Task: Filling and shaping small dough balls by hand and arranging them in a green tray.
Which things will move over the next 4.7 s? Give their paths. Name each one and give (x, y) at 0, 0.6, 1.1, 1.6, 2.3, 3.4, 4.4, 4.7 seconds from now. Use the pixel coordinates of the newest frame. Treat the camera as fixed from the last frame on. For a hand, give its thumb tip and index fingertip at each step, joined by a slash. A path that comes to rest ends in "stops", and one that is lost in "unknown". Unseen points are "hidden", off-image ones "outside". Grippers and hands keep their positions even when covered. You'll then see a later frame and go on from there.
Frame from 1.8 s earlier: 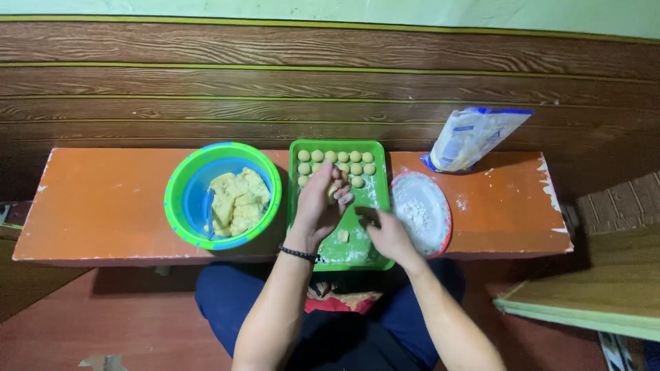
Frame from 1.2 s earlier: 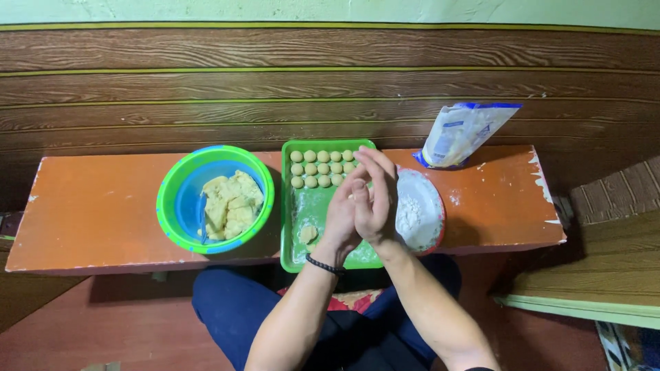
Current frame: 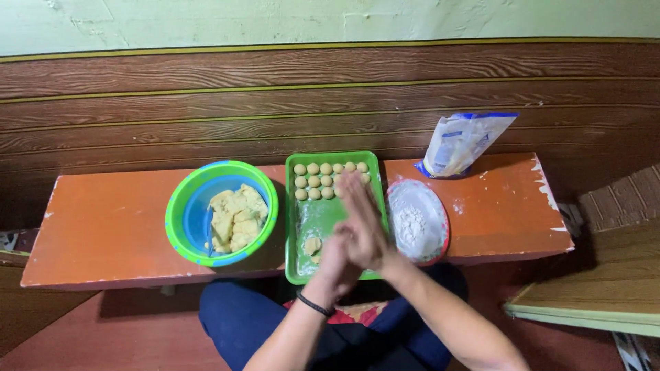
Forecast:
left hand: (336, 209)/(358, 195) (345, 224)/(359, 225) (367, 242)/(357, 225) (344, 229)/(353, 221) (333, 220)/(342, 187) (344, 202)/(358, 200) (318, 196)/(344, 186) (355, 221)/(367, 218)
right hand: (334, 240)/(332, 186) (325, 239)/(333, 188) (328, 229)/(336, 182) (335, 222)/(335, 182) (313, 246)/(317, 203) (317, 239)/(324, 194) (327, 223)/(334, 184) (333, 225)/(342, 183)

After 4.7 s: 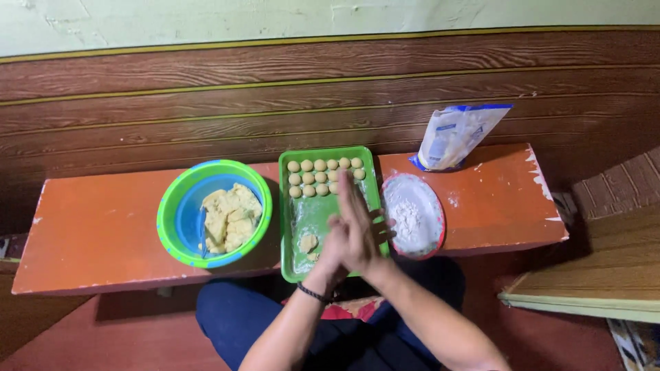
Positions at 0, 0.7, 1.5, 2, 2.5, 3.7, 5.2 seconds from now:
left hand: (352, 220)/(365, 216) (344, 197)/(361, 188) (339, 207)/(351, 201) (334, 220)/(353, 222) (310, 186)/(330, 178) (323, 191)/(341, 189) (351, 211)/(346, 198)
right hand: (330, 225)/(339, 182) (376, 187)/(366, 192) (303, 248)/(306, 203) (308, 233)/(313, 193) (310, 219)/(313, 180) (309, 228)/(309, 193) (354, 213)/(349, 196)

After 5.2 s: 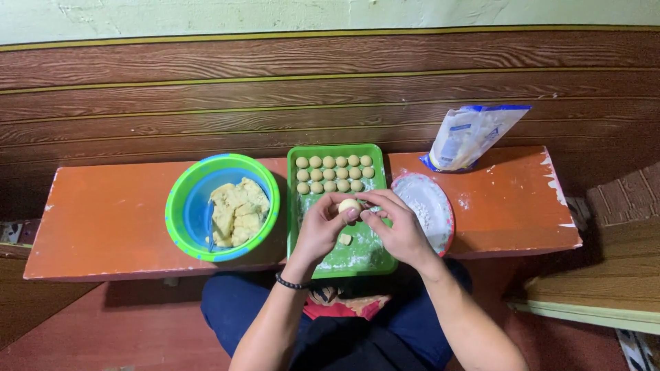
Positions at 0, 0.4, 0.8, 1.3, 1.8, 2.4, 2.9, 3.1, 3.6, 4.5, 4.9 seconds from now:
left hand: (360, 210)/(355, 195) (363, 218)/(356, 211) (350, 208)/(354, 209) (362, 210)/(359, 205) (359, 212)/(358, 215) (354, 208)/(351, 204) (356, 212)/(349, 204) (354, 205)/(351, 201) (360, 219)/(354, 215) (359, 217)/(350, 204) (359, 213)/(353, 201)

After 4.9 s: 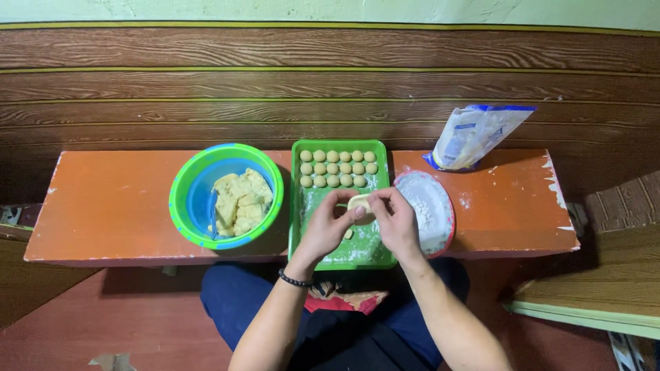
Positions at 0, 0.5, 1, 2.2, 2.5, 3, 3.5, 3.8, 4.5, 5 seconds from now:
left hand: (364, 207)/(357, 196) (366, 216)/(356, 196) (365, 216)/(358, 209) (356, 204)/(350, 197) (360, 211)/(353, 196) (356, 207)/(350, 200) (357, 210)/(352, 210) (361, 212)/(356, 211) (359, 210)/(352, 196) (354, 209)/(351, 205)

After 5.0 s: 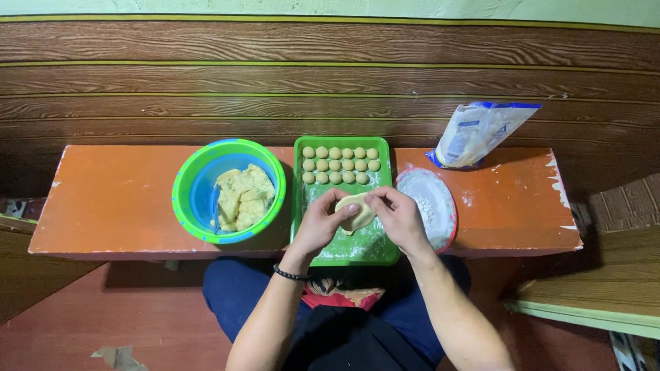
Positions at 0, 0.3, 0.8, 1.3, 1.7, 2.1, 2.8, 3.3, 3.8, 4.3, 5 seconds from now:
right hand: (367, 195)/(364, 197) (365, 198)/(363, 190) (364, 200)/(362, 193) (367, 200)/(366, 192) (363, 207)/(361, 197) (361, 208)/(360, 196) (364, 203)/(363, 197) (359, 209)/(360, 203) (361, 207)/(361, 202) (364, 203)/(365, 199) (356, 209)/(354, 198)

